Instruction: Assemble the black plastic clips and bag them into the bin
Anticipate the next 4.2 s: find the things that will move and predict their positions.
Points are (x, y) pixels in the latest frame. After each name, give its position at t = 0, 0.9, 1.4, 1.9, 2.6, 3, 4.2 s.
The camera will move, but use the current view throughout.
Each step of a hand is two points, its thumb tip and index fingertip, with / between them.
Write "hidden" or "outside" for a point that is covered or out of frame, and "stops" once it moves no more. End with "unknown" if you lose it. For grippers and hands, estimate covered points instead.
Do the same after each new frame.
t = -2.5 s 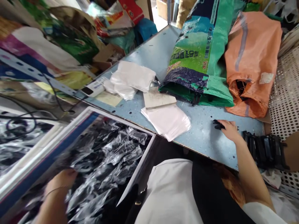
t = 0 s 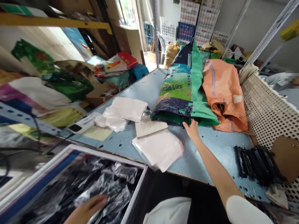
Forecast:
black plastic clip: hidden (195, 165) (190, 156) (203, 160) (203, 165) (203, 165) hidden
black plastic clip: hidden hidden hidden hidden (202, 147) (192, 159) (206, 157)
right hand: (183, 124)/(188, 121) (200, 153)/(201, 149) (195, 168)/(194, 172) (194, 112)/(195, 113) (207, 140)/(205, 137) (197, 147)/(195, 148) (212, 161)/(211, 164)

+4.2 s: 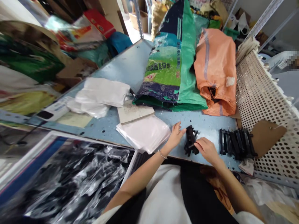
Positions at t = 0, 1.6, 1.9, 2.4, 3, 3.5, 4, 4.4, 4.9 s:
black plastic clip: (190, 141) (197, 124) stops
black plastic clip: hidden (186, 123) (187, 124) (189, 130) stops
black plastic clip: hidden hidden hidden hidden (175, 97) (187, 124) (184, 131) (181, 128) (184, 135)
right hand: (195, 144)/(194, 146) (184, 132)/(187, 135) (204, 136)/(206, 134) (195, 116)/(192, 115) (189, 101)/(188, 97) (189, 132)/(184, 138) (196, 122)/(192, 130) (182, 139)/(183, 145) (183, 150)/(185, 146)

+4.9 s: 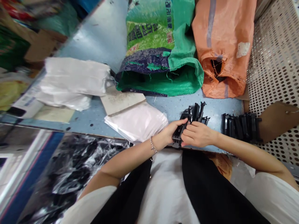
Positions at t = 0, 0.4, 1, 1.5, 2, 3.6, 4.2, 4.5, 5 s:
black plastic clip: (181, 128) (178, 113) (171, 129) (172, 125) (173, 131) (178, 126) stops
black plastic clip: hidden hidden hidden hidden hidden hidden (180, 132) (171, 135) (165, 132)
right hand: (180, 145)/(183, 139) (183, 128)/(182, 139) (175, 146)/(179, 141) (175, 139)/(176, 143) (176, 147)/(179, 142) (179, 69)/(181, 71) (188, 122)/(189, 122) (174, 143)/(177, 140) (174, 144)/(176, 152)

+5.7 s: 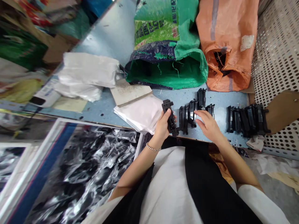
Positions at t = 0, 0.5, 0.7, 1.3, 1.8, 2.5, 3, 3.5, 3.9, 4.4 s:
black plastic clip: (184, 119) (184, 119) (184, 119) (184, 119) (184, 119) (184, 119) (175, 123) (171, 109) (162, 117) (153, 109)
black plastic clip: (170, 117) (166, 139) (179, 112) (157, 120) (157, 124) (90, 169) hidden hidden hidden hidden
clear plastic bag: hidden hidden (150, 112) (146, 114) (146, 113) (88, 162) hidden hidden hidden hidden
clear plastic bag: hidden hidden hidden hidden hidden hidden (147, 113) (150, 114) (148, 113) (151, 107)
left hand: (170, 109)/(171, 111) (161, 123)/(166, 129) (154, 117)/(153, 119) (147, 112)/(142, 110) (140, 115)/(146, 109) (99, 170)/(108, 161) (128, 131)/(132, 130) (145, 111)/(145, 112) (138, 113)/(145, 109) (150, 127)/(155, 114)
right hand: (198, 119)/(194, 110) (177, 139)/(175, 132) (180, 127)/(180, 121) (167, 128)/(161, 135) (166, 126)/(159, 137) (175, 125)/(167, 121) (177, 113)/(170, 113) (174, 119)/(173, 122) (167, 118)/(159, 127) (160, 112)/(156, 122)

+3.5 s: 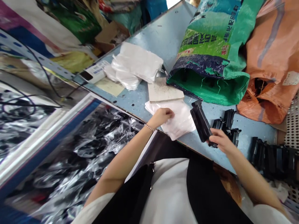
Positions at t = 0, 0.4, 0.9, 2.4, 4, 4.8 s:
black plastic clip: (228, 119) (228, 119) (228, 119) (228, 119) (213, 117) (201, 128)
black plastic clip: (218, 126) (218, 126) (218, 126) (207, 130) hidden hidden
black plastic clip: (203, 123) (190, 128) (186, 118) hidden hidden hidden
clear plastic bag: (177, 119) (176, 119) (185, 115) hidden hidden hidden
left hand: (173, 115)/(172, 116) (168, 115)/(174, 114) (178, 134)/(190, 125) (185, 118)/(184, 121) unknown
right hand: (207, 137)/(201, 137) (197, 132)/(186, 137) (191, 123)/(183, 131) (210, 141)/(206, 139) (216, 122)/(213, 114) (205, 135)/(196, 134)

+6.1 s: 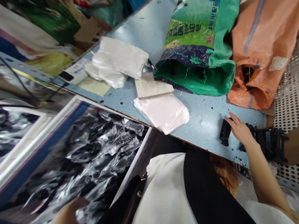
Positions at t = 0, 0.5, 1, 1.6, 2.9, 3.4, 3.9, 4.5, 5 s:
black plastic clip: (225, 131) (211, 122) (178, 128) (177, 126) hidden hidden hidden hidden hidden
black plastic clip: hidden hidden hidden hidden hidden hidden (195, 85) (220, 127) (212, 118)
right hand: (234, 127)/(225, 119) (213, 131)/(215, 127) (189, 133)/(181, 136) (186, 130)/(177, 135) (181, 138)/(180, 134) (199, 127)/(199, 125) (209, 123)/(207, 119) (234, 120)/(230, 122) (214, 132)/(211, 132)

